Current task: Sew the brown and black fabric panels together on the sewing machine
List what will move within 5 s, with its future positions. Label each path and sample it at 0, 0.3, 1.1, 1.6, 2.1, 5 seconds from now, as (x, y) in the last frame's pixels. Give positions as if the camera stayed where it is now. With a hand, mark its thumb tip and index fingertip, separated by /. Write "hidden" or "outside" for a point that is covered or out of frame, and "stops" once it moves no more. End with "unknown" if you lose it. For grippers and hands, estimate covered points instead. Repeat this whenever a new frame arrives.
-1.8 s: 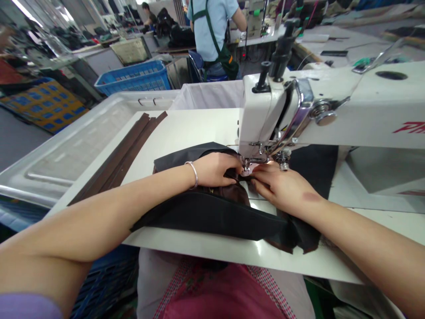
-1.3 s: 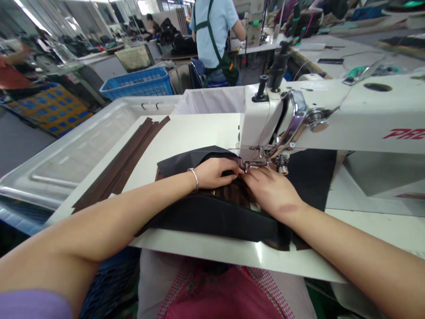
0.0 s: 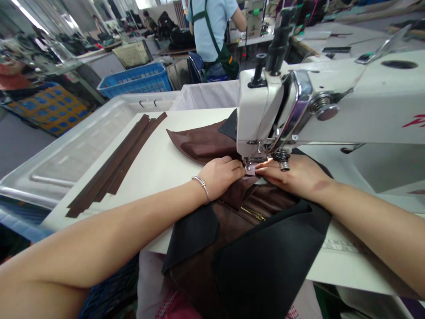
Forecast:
right hand: (267, 175)/(255, 176) (266, 179)/(252, 175) (269, 168)/(263, 169) (268, 171)/(262, 169) (268, 176)/(255, 177) (279, 204)/(269, 185)

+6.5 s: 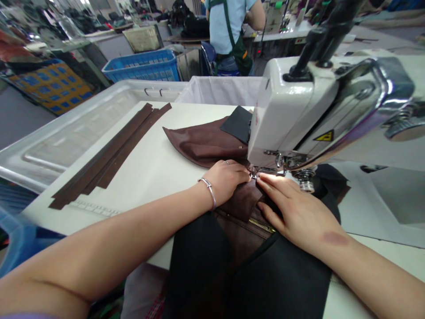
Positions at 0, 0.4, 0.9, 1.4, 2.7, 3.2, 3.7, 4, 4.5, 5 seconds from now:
brown and black fabric panels: (247, 222) (248, 221) (244, 221) (241, 212) (265, 216) (293, 235) (279, 213) (274, 214) (267, 216) (262, 219)
left hand: (242, 179)/(252, 181) (242, 179)/(252, 182) (239, 179)/(251, 181) (215, 219)/(208, 218) (273, 207)/(274, 205) (303, 237)/(314, 210) (316, 316)/(332, 269) (252, 242)/(270, 239) (243, 204)/(245, 207) (243, 212)/(255, 203)
right hand: (263, 204)/(258, 181) (264, 205)/(258, 182) (266, 205)/(259, 181) (273, 259)/(265, 239) (379, 214)/(379, 217) unknown

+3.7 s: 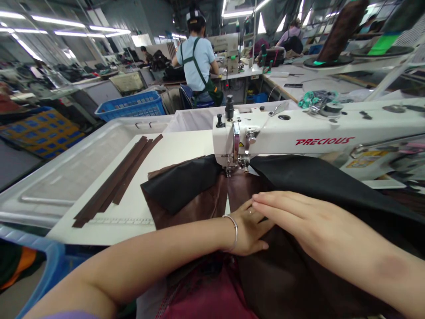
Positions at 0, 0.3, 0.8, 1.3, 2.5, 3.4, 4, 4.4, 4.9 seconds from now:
brown and black fabric panels: (246, 195) (240, 194) (237, 197) (235, 200) (234, 191) (236, 196) stops
left hand: (271, 248)/(279, 221) (228, 212)/(240, 210) (221, 193)/(224, 195) (223, 198)/(230, 192) (227, 191)/(231, 184) (226, 241)/(230, 231) (229, 244)/(235, 231) (224, 254)/(236, 235) (230, 245)/(238, 233)
right hand: (292, 218)/(261, 206) (248, 228)/(234, 211) (237, 244)/(229, 217) (239, 244)/(230, 217) (237, 214)/(229, 196) (241, 269)/(235, 228) (249, 259)/(234, 245) (257, 270)/(239, 256) (256, 267)/(239, 257)

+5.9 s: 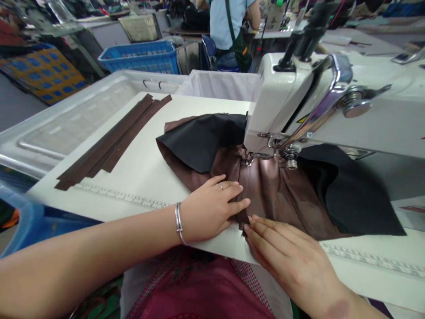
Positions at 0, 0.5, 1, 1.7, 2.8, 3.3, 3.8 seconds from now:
brown and black fabric panels: (258, 179) (258, 171) (257, 171) (257, 167) (231, 131) (227, 125) (193, 187)
left hand: (236, 221)/(251, 204) (237, 196)/(252, 183) (244, 206)/(247, 204) (239, 208)/(242, 207) (241, 169)/(246, 170) (233, 163)/(234, 151) (232, 158)/(232, 160)
right hand: (261, 247)/(245, 233) (256, 215)/(248, 208) (260, 219)/(250, 208) (259, 222)/(248, 209) (256, 186)/(250, 171) (256, 186)/(250, 172) (255, 198)/(238, 188)

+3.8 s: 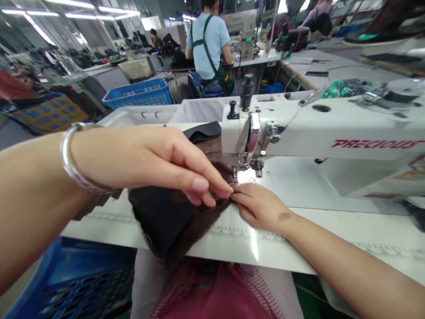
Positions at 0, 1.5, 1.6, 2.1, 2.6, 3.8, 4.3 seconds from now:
brown and black fabric panels: (189, 202) (179, 178) (177, 178) (180, 182) (183, 174) stops
left hand: (208, 176)/(214, 176) (247, 202)/(251, 202) (243, 201)/(248, 202) (228, 182)/(228, 181) (227, 184)/(232, 183) stops
right hand: (242, 205)/(227, 198) (232, 277)/(220, 273) (230, 276)/(217, 273) (242, 200)/(235, 197) (243, 197)/(236, 194) (244, 193)/(236, 184) (246, 191)/(239, 184)

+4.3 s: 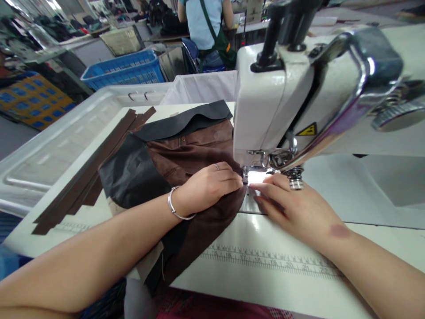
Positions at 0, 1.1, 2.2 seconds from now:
brown and black fabric panels: (176, 173) (175, 177) (175, 183)
left hand: (239, 189)/(247, 189) (238, 185)/(246, 185) (226, 167)/(232, 163)

